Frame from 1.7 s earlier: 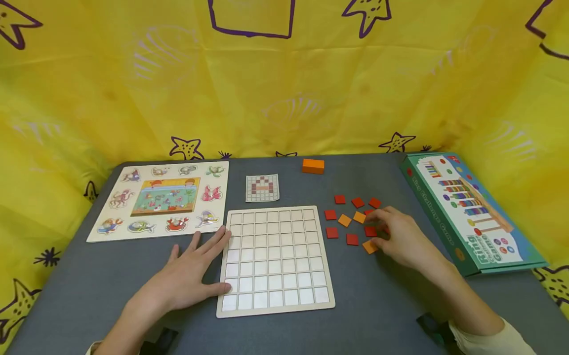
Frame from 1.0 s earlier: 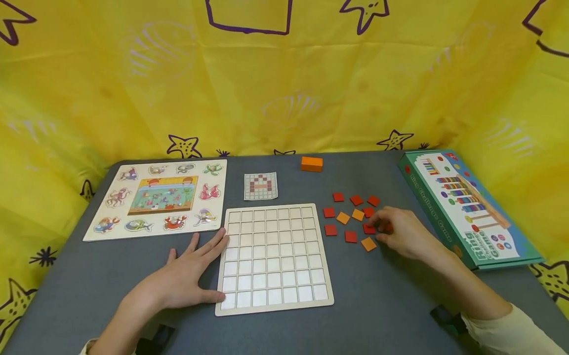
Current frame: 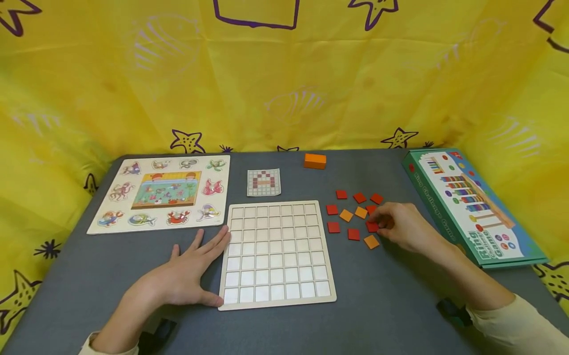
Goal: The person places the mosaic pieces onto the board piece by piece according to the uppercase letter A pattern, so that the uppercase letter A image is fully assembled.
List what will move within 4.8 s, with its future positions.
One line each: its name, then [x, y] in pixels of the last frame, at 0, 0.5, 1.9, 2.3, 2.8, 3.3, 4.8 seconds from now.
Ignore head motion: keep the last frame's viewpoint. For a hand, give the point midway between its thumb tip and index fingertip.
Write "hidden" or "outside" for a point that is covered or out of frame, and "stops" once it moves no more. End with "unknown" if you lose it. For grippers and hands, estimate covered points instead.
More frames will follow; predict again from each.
red square mosaic tile: [372, 226] [370, 224] [308, 207] [289, 208] [276, 209] stops
right hand: [374, 229] [372, 226] [305, 210] [287, 210] [275, 211] [272, 213] [278, 206]

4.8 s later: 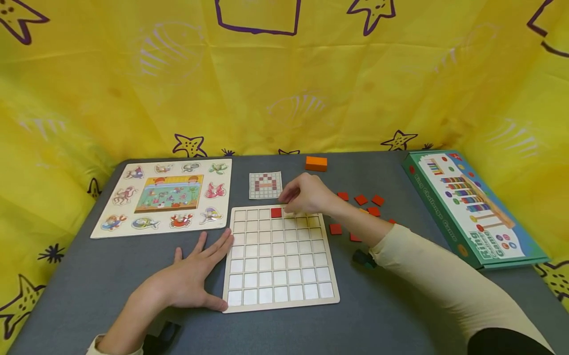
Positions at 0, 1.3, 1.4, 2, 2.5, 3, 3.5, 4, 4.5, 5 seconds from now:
right hand: [280, 208] [322, 215] [326, 218] [347, 229] [353, 236] [353, 238] [353, 238] [353, 237] [353, 234] [350, 231]

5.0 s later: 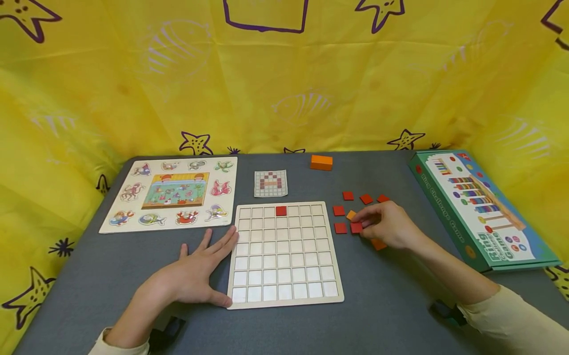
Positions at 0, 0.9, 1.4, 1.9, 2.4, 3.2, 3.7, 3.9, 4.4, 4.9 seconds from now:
red square mosaic tile: [357, 228] [331, 224] [317, 221] [304, 221] [295, 221] stops
right hand: [355, 230] [329, 226] [313, 224] [302, 224] [292, 224] [293, 225] [294, 225] [293, 225] [294, 223] [302, 221]

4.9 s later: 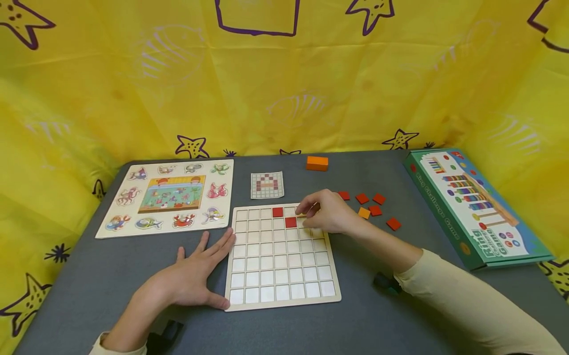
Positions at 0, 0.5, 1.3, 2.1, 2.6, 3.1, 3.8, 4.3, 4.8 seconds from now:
red square mosaic tile: hidden [337, 230] [337, 230] [337, 228] [336, 225] [326, 219] [296, 217] [277, 222] [270, 223]
right hand: [298, 222] [313, 220] [335, 229] [336, 230] [335, 226] [324, 221] [293, 220] [274, 224] [268, 226]

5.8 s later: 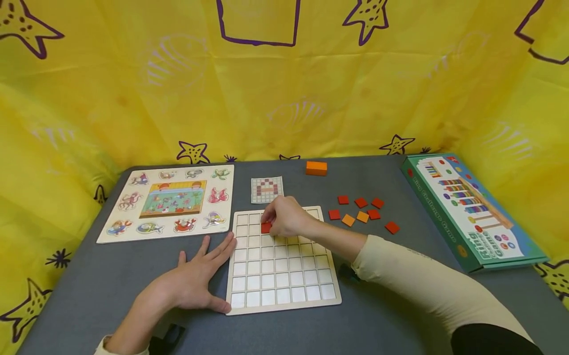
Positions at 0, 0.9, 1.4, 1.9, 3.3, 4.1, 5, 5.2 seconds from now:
red square mosaic tile: [334, 214] [334, 214] [334, 214] [334, 214] [334, 214] [333, 211] [322, 217] [319, 220]
right hand: [265, 230] [267, 230] [275, 225] [296, 217] [332, 216] [330, 214] [319, 220] [315, 223]

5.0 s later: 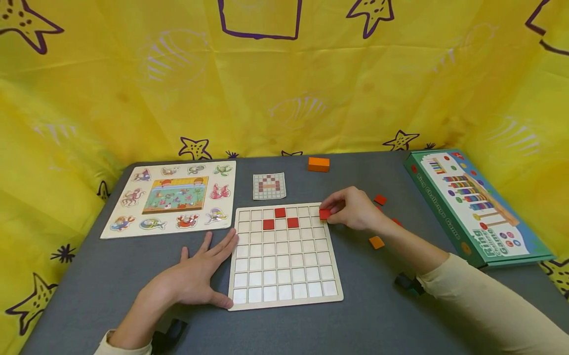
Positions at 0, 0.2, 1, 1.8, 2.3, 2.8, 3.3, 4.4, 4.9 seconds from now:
red square mosaic tile: [325, 214] [321, 218] [308, 232] stops
right hand: [321, 217] [317, 220] [309, 235] [307, 236] [307, 236] [307, 237] [310, 228] [337, 200] [343, 198]

